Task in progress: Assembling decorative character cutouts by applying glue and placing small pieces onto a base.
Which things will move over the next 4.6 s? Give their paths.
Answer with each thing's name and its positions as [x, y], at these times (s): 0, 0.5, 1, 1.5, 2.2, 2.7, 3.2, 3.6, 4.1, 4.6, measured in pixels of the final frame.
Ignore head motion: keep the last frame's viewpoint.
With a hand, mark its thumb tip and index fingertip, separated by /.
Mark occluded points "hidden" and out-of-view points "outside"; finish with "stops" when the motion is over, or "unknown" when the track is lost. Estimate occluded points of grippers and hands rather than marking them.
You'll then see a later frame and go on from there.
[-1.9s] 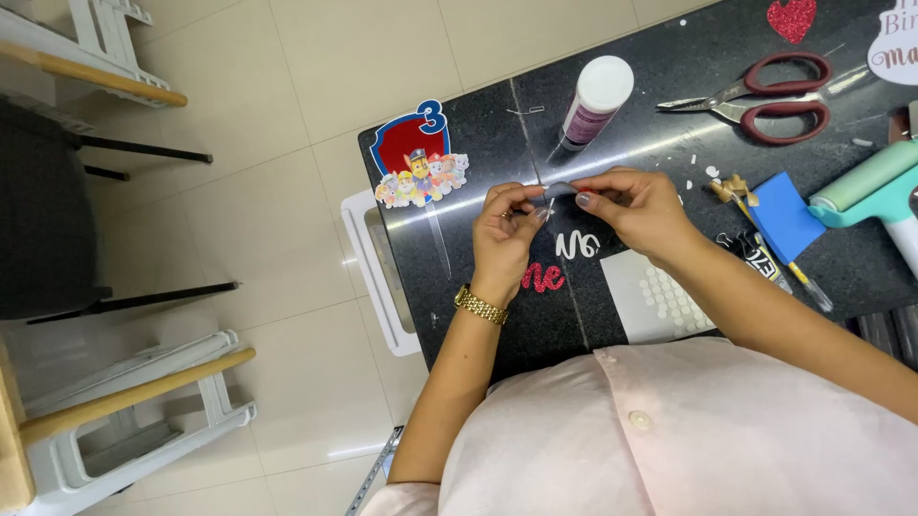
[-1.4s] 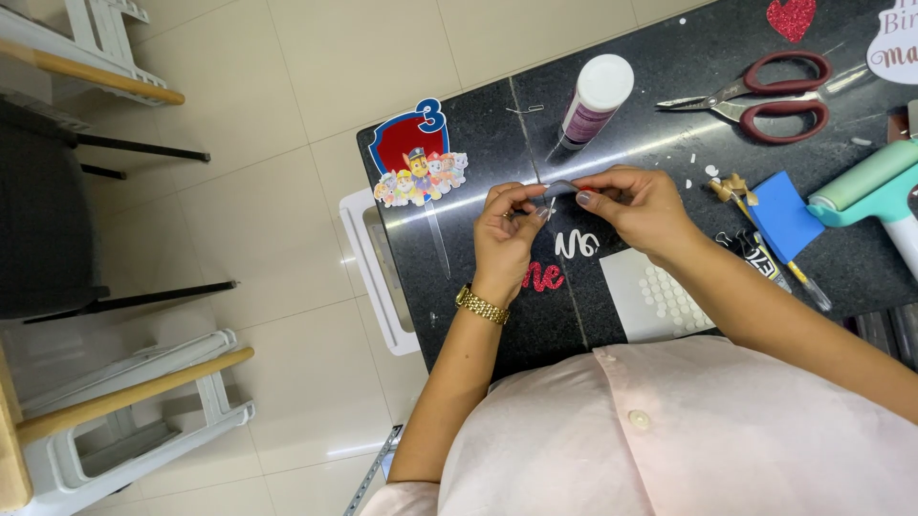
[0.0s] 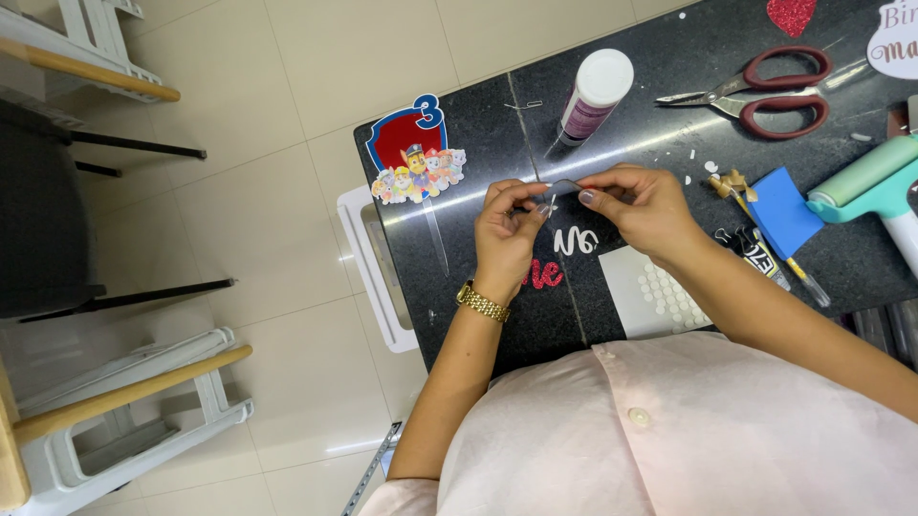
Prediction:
red-handled curved tweezers: [588, 186] [619, 185] [608, 178] [602, 189] [602, 195] [601, 197] [613, 183] stops
small green leaf cutout with white back: [551, 204] [553, 208] [553, 215] [551, 215] [552, 214] [557, 211] [556, 217] [562, 213] [567, 215] [575, 234]
left hand: [549, 208]/[545, 185] [554, 212]/[530, 208] [542, 218]/[545, 215] [549, 223]/[550, 212] [551, 222]/[549, 212] [551, 224]/[553, 221] [552, 224]/[550, 215] [553, 224]/[547, 225] [551, 231]/[548, 217] [562, 238]/[561, 236]
right hand: [580, 196]/[580, 183] [617, 196]/[613, 186] [600, 188]/[592, 184] [590, 201]/[585, 195] [590, 203]/[584, 197] [592, 203]/[588, 194] [608, 189]/[608, 177] [579, 211]/[573, 200] [589, 212]/[580, 213] [591, 232]/[587, 232]

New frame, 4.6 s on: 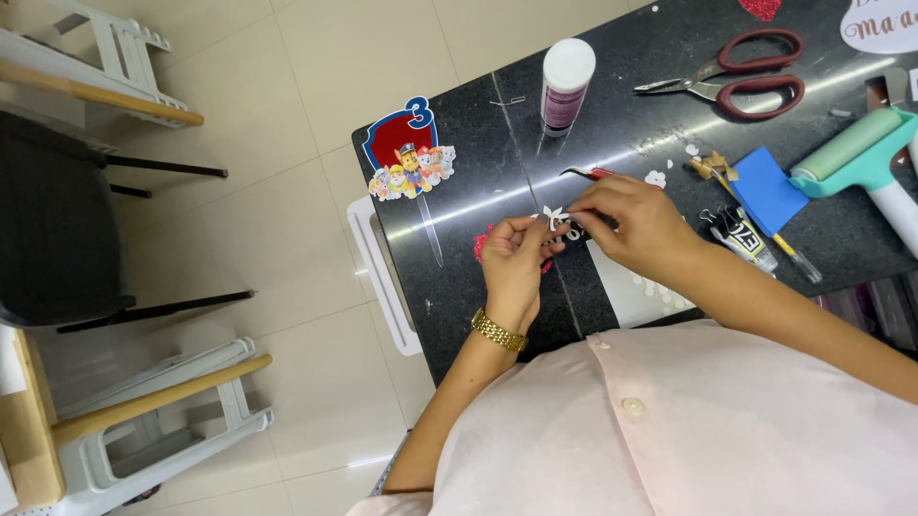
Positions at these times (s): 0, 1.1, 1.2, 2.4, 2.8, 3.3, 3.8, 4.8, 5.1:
red-handled curved tweezers: [600, 175] [622, 178] [618, 175] [616, 171] [616, 171] [610, 166] [613, 197] stops
small green leaf cutout with white back: [555, 216] [606, 197] [609, 191] [611, 186] [610, 186] [547, 182] [548, 181] stops
left hand: [545, 222]/[544, 221] [592, 206]/[593, 201] [596, 202]/[597, 197] [606, 194]/[603, 189] [605, 193]/[599, 188] [547, 192]/[541, 194] stops
right hand: [568, 212]/[565, 213] [656, 168]/[647, 167] [647, 172]/[649, 173] [619, 191]/[627, 193] [630, 193]/[630, 192] [607, 172]/[608, 159] [595, 196]/[587, 178] stops

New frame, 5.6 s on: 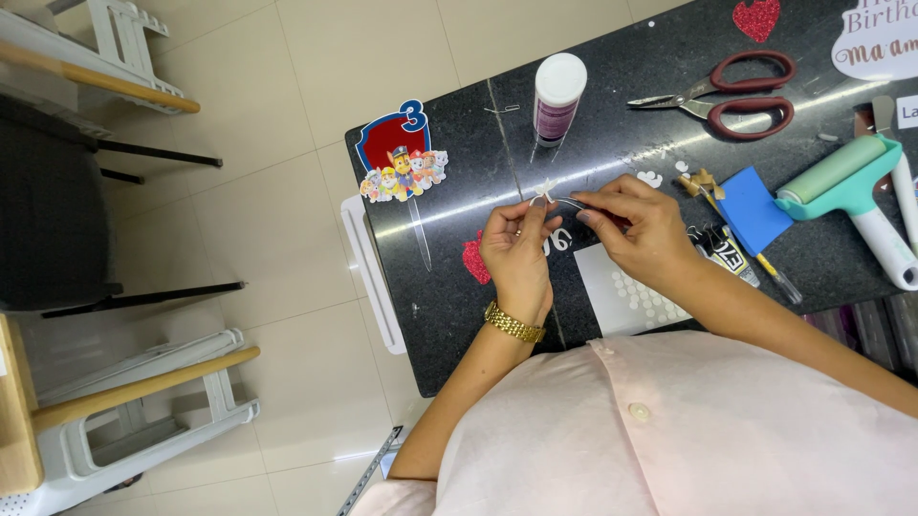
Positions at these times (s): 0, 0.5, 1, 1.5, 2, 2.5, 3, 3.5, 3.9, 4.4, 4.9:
red-handled curved tweezers: [602, 212] [601, 212] [650, 180] [614, 202] [646, 166] [672, 165] stops
small green leaf cutout with white back: [542, 193] [545, 194] [560, 203] [570, 207] [580, 213] [575, 218] [566, 221] [525, 231] [512, 235] stops
purple and white glue bottle: [558, 99] [558, 99] [558, 99] [558, 99] [558, 99] [558, 99] [558, 99] [560, 98] [561, 106] [606, 79] [578, 170]
left hand: [542, 204]/[535, 205] [541, 203]/[536, 205] [550, 208]/[544, 209] [561, 213]/[552, 205] [565, 217]/[559, 200] [562, 224]/[558, 209] [545, 228]/[545, 217] [505, 240]/[505, 230] [496, 244]/[496, 234] [500, 240]/[499, 228] [502, 237]/[500, 227]
right hand: [583, 207]/[575, 193] [584, 208]/[575, 194] [643, 190]/[632, 168] [601, 201]/[592, 192] [645, 169]/[643, 161] [594, 208]/[587, 214] [578, 202]/[572, 217] [548, 144]/[562, 109] [552, 154]/[564, 133] [568, 133]/[580, 97] [569, 194]/[572, 156]

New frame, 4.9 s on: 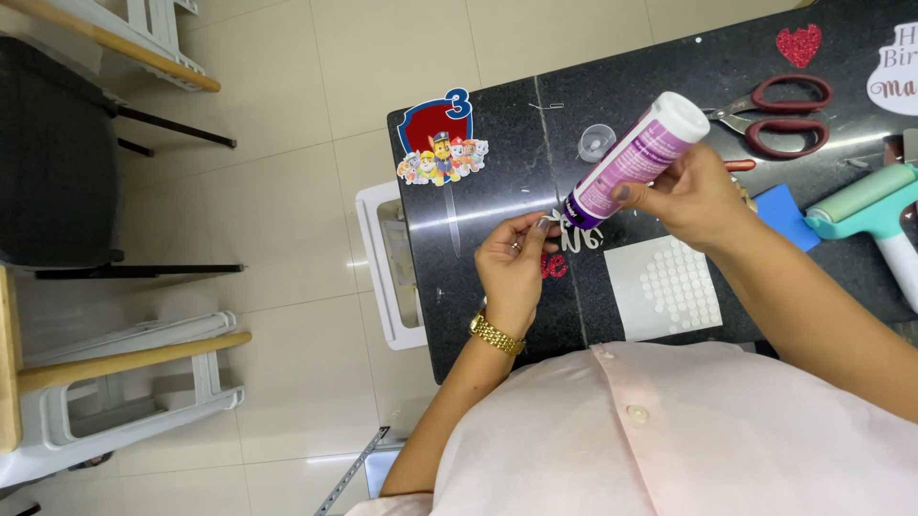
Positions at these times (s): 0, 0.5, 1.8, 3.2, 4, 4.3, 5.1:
purple and white glue bottle: [633, 162] [629, 167] [641, 157] [625, 157] [668, 75] [640, 87] [617, 113]
right hand: [617, 187]/[621, 151] [608, 191]/[613, 158] [616, 185]/[628, 148] [598, 186]/[611, 151] [635, 102]/[666, 65] [611, 114]/[645, 80] [596, 223]/[594, 223]

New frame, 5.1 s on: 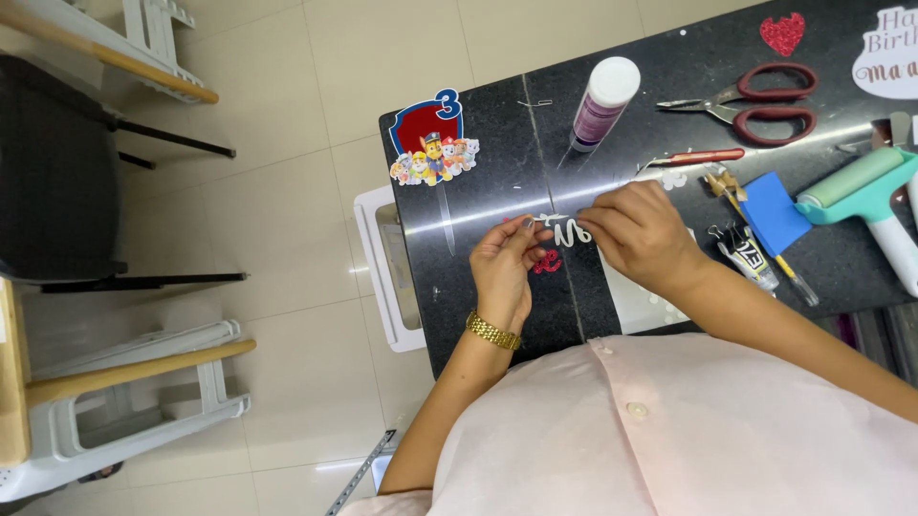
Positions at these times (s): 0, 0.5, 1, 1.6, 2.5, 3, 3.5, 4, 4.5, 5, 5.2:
small green leaf cutout with white back: [552, 219] [554, 231] [589, 199] [510, 238] [502, 244] stops
left hand: [532, 224]/[531, 217] [534, 238]/[533, 230] [507, 272]/[504, 256] [526, 293]/[514, 267] [520, 285]/[507, 259] stops
right hand: [584, 214]/[582, 215] [571, 228]/[577, 229] [615, 211]/[609, 213] [536, 234]/[533, 235] [522, 235]/[519, 236] stops

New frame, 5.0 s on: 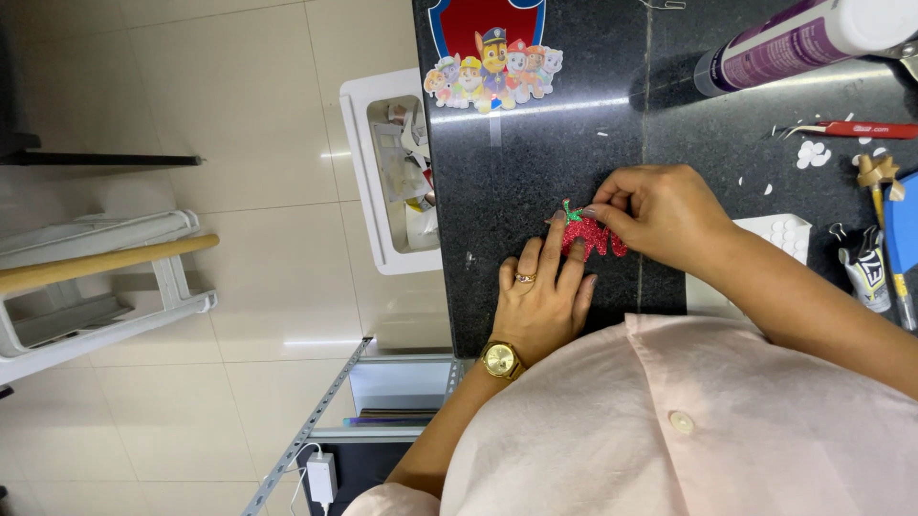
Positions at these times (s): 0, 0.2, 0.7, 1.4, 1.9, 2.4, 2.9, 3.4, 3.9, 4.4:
red glitter 'ne' cutout with white back: [700, 217] [700, 217] [700, 217] [700, 217] [700, 217] [700, 217] [700, 217] [710, 219] [646, 264] [629, 260]
left hand: [594, 276]/[580, 241] [595, 275]/[580, 241] [593, 274]/[579, 241] [594, 275]/[580, 242] [601, 280]/[587, 244] [611, 288]/[593, 252] [691, 235]/[701, 198] [654, 240]/[659, 218] [625, 280]/[621, 261] [603, 276]/[598, 260]
right hand: [599, 210]/[597, 204] [596, 209]/[597, 205] [598, 208]/[598, 205] [592, 211]/[600, 202] [593, 237]/[603, 229] [767, 226]/[759, 212] [752, 237]/[751, 209] [719, 221]/[725, 201] [665, 303]/[671, 304] [673, 270]/[672, 263]

